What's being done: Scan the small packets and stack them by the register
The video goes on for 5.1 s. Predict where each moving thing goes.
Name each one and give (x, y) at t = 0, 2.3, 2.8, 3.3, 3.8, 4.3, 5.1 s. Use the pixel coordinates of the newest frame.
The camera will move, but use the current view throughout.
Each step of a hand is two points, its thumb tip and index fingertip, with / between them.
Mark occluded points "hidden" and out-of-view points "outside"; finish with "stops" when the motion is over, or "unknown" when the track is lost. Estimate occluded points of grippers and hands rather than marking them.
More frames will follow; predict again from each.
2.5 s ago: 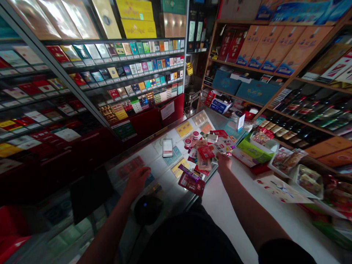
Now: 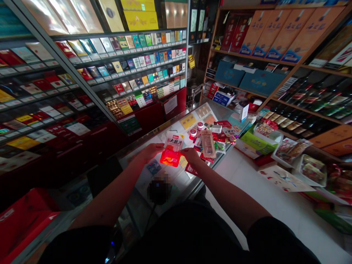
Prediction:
red and white snack pouch: (172, 150) hidden hidden (88, 202) stops
right hand: (179, 152)/(179, 154) (159, 160)/(159, 162) (164, 160)/(163, 162) (187, 145)/(188, 143) (194, 135)/(191, 129) (193, 133)/(190, 130) (190, 134)/(190, 128)

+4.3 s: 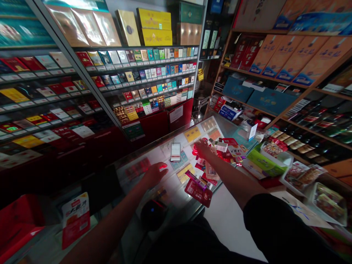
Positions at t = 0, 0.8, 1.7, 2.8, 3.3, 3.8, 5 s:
small gum bottle with red and white lid: (195, 151) (195, 149) (183, 164) (174, 178) (167, 183) (166, 183) (136, 177)
left hand: (167, 169)/(167, 168) (176, 164)/(178, 165) (175, 163)/(182, 162) (163, 176)/(169, 175) (155, 180)/(162, 176) unknown
right hand: (198, 150)/(194, 146) (194, 151)/(194, 143) (190, 160)/(191, 161) unknown

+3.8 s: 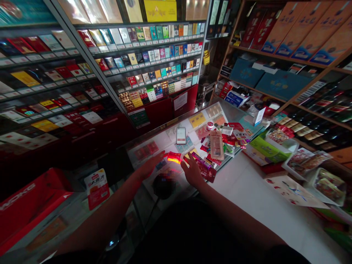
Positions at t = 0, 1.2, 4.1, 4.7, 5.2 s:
small gum bottle with red and white lid: (174, 158) (147, 151) hidden (85, 169) (85, 169)
right hand: (181, 162)/(181, 156) (156, 153)/(160, 146) (216, 143)/(223, 142) (215, 142)/(223, 141) (220, 145)/(221, 145)

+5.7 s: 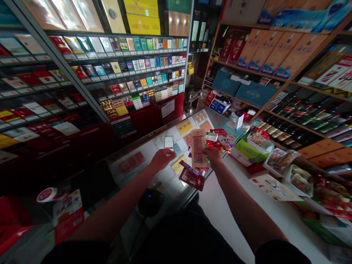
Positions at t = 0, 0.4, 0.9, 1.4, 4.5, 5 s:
clear beige rectangular packet: (195, 150) (185, 151) (172, 156) (164, 163) hidden (73, 207)
left hand: (176, 156)/(176, 158) (181, 156)/(180, 157) (168, 160)/(168, 162) unknown

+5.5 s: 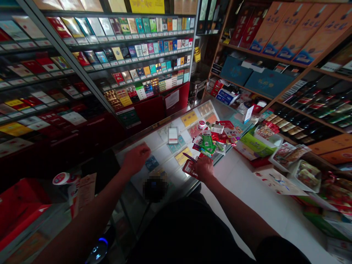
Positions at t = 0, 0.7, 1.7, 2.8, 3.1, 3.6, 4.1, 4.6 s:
purple candy stick pack: (191, 158) (190, 159) (188, 152) (162, 159) (159, 162) (157, 167) (156, 166) (149, 164)
left hand: (150, 152)/(150, 151) (182, 155)/(180, 158) (182, 147)/(178, 147) (152, 156)/(150, 156) (149, 160)/(147, 159) (145, 165)/(144, 164) (143, 163)/(142, 166) (135, 163)/(135, 166)
right hand: (195, 164)/(197, 163) (197, 164)/(198, 164) (196, 156)/(198, 159) (174, 158)/(175, 159) (172, 162)/(171, 163) (169, 166)/(168, 167) (169, 164)/(168, 163) (163, 161)/(162, 161)

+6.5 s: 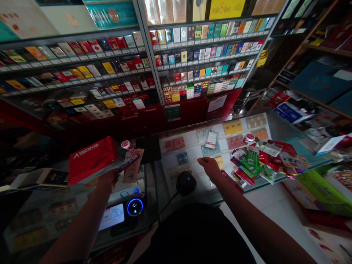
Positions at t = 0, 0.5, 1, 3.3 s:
dark red flat snack packet: (232, 183) (232, 183) (230, 184) (215, 162)
right hand: (198, 160)/(197, 161) (210, 171)/(208, 171) (235, 190)/(246, 188) unknown

